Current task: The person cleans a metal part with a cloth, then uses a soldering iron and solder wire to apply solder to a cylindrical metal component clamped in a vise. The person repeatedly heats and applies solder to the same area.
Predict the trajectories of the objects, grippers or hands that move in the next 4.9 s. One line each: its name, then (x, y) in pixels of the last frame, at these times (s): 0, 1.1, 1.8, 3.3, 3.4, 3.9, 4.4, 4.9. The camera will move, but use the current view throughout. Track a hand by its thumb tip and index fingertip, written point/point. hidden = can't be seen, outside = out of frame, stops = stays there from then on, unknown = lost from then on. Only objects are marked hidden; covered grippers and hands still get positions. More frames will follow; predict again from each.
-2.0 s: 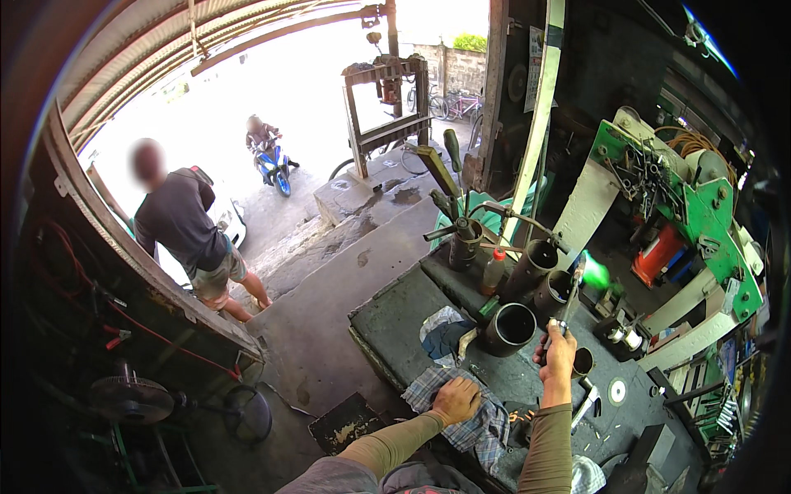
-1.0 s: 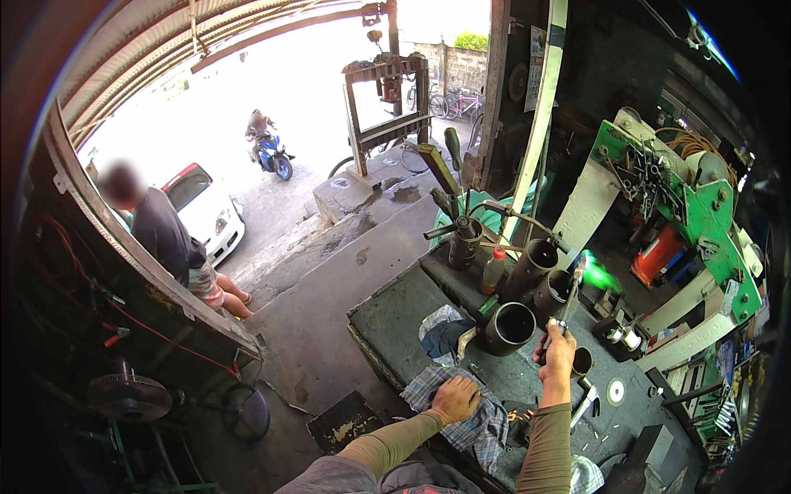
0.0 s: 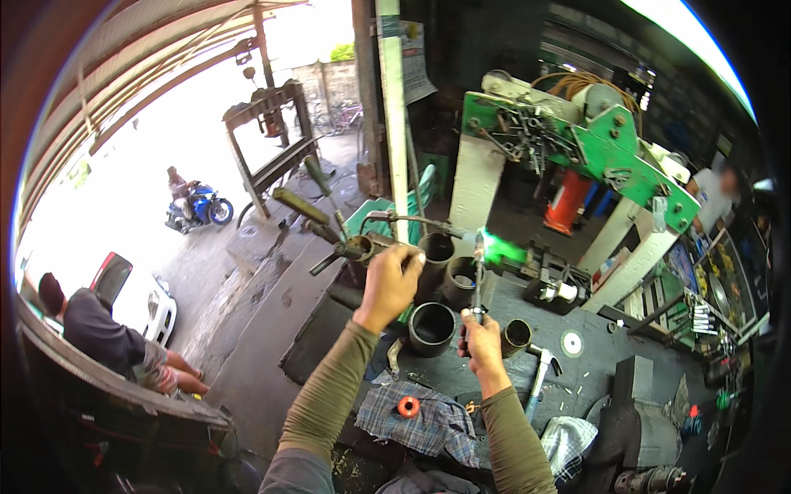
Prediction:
large soldering iron with copper head: (477, 290) (479, 289) (478, 290) (547, 347) (540, 340) (569, 355) (569, 396) (590, 442)
red spool of solder wire: (409, 406) (409, 406) (409, 406) (414, 410) (416, 404) (397, 414) (491, 460) outside
left hand: (421, 257)/(417, 256) (397, 213)/(390, 210) (393, 213)/(388, 210) (421, 416)/(421, 395) (422, 412)/(421, 395) (404, 400)/(403, 397) (495, 448)/(500, 442) outside
right hand: (464, 309)/(464, 321) (466, 313)/(467, 325) (463, 314)/(465, 326) (564, 361)/(578, 354) (551, 349)/(565, 340) (583, 373)/(587, 385) (540, 429)/(543, 436) (547, 488)/(559, 482)

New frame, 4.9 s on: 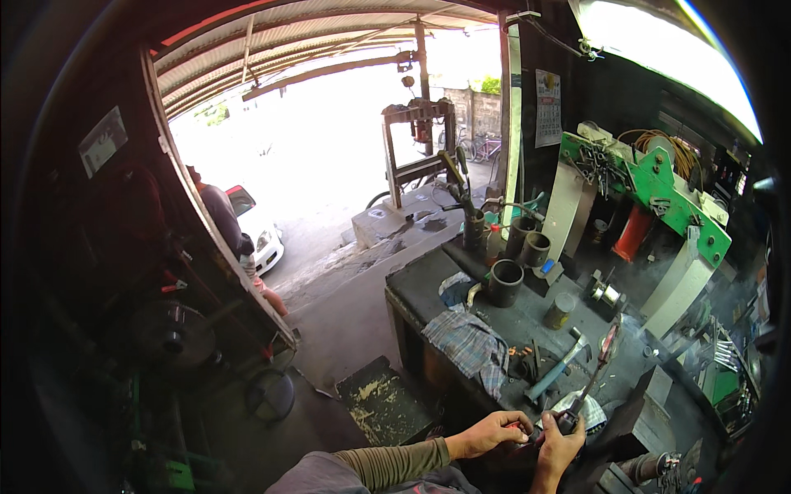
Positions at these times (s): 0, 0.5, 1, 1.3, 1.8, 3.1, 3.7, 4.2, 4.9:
large soldering iron with copper head: (593, 377) (625, 380) (655, 377) (675, 394) hidden outside outside outside outside
red spool of solder wire: (513, 432) (518, 439) (524, 427) (523, 426) (554, 445) (627, 492) (627, 491) (629, 485) (633, 482)
left hand: (524, 438)/(531, 434) (529, 457)/(542, 444) (534, 443)/(531, 440) (535, 441)/(531, 437) (563, 440)/(565, 434) (630, 490)/(627, 489) (633, 490)/(628, 489) (636, 485)/(631, 483) (639, 481)/(635, 479)
right hand: (547, 415)/(558, 414) (568, 414)/(579, 415) (596, 413)/(604, 410) (625, 436)/(619, 445) unknown

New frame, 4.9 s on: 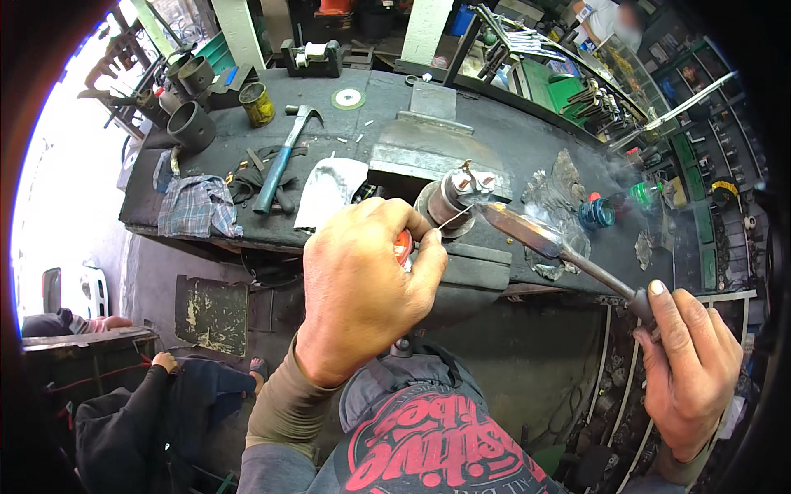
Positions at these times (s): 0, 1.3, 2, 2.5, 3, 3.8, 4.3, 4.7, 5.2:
large soldering iron with copper head: (573, 257) (572, 255) (597, 256) (583, 253) (575, 249) (573, 247) (573, 245) (573, 244) (609, 264)
red spool of solder wire: (400, 249) (361, 305) (406, 323) (430, 297) (432, 289) (442, 279) (443, 281) (440, 299) (428, 330)
left hand: (428, 238)/(414, 239) (349, 268)/(358, 269) (425, 274)/(425, 293) (446, 243)/(447, 265) (447, 237)/(447, 262) (458, 228)/(457, 246) (456, 228)/(456, 249) (433, 252)/(443, 264) (429, 337)/(439, 297)
right hand: (649, 342)/(660, 283) (645, 337)/(656, 286) (657, 351)/(681, 291) (647, 338)/(667, 278) (646, 336)/(664, 270) (649, 337)/(667, 270) (658, 334)/(670, 268) (658, 334)/(671, 265) (623, 344)/(643, 305)

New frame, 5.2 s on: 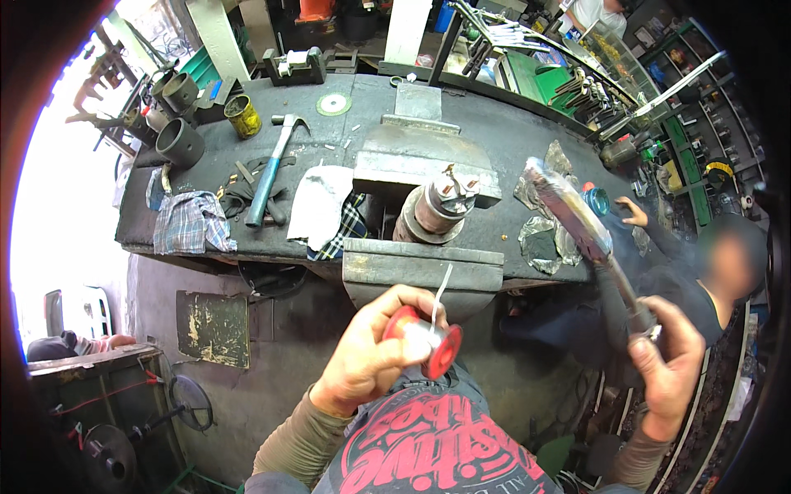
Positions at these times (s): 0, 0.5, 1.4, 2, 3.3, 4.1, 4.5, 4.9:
large soldering iron with copper head: (606, 262) (574, 232) (576, 207) (607, 138) (532, 73) (586, 152) (589, 160) (562, 150)
red spool of solder wire: (423, 342) (485, 373) (465, 355) hidden (262, 345) (310, 285) (339, 251) (343, 258)
left hand: (423, 350)/(433, 307) (498, 390)/(500, 352) (503, 385)/(497, 356) (420, 373)/(418, 363) (237, 331)/(245, 326) (329, 261)/(323, 244) (370, 232)/(378, 205) (364, 238)/(375, 213)
right hand: (623, 344)/(643, 302) (531, 335)/(543, 323) (529, 302)/(535, 283) (531, 261)/(535, 241) (563, 189)/(527, 179) (624, 181)/(628, 140) (641, 163)/(643, 117) (635, 131)/(620, 87)

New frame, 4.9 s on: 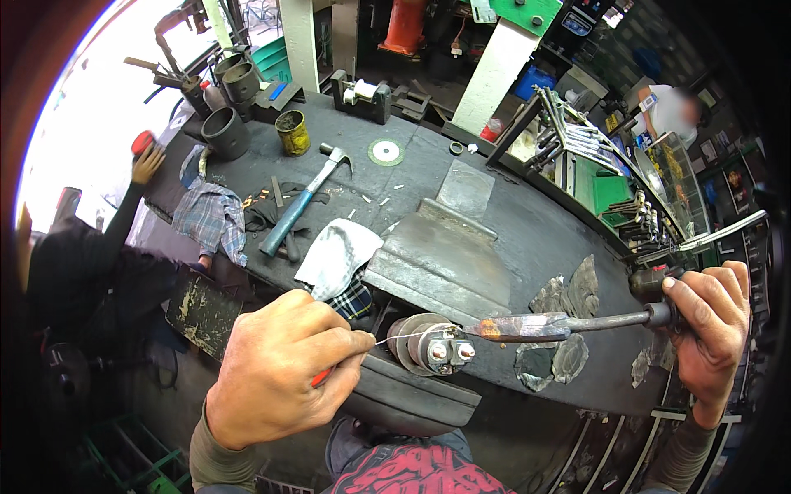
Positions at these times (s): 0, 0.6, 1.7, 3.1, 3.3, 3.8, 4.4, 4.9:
large soldering iron with copper head: (583, 324) (577, 330) (582, 343) (582, 342) (582, 342) (581, 342) (579, 341) (605, 343)
left hand: (348, 357)/(364, 344) (355, 347)/(368, 336) (361, 342)/(375, 330) (371, 338)/(383, 327) (374, 338)/(385, 328) (376, 341)/(388, 328) (366, 334)/(369, 324) (372, 338)/(378, 326)
right hand: (667, 325)/(674, 281) (668, 331)/(676, 281) (720, 361)/(707, 285) (711, 362)/(700, 292) (712, 361)/(704, 293) (711, 357)/(705, 290) (706, 360)/(703, 292) (719, 361)/(724, 296)

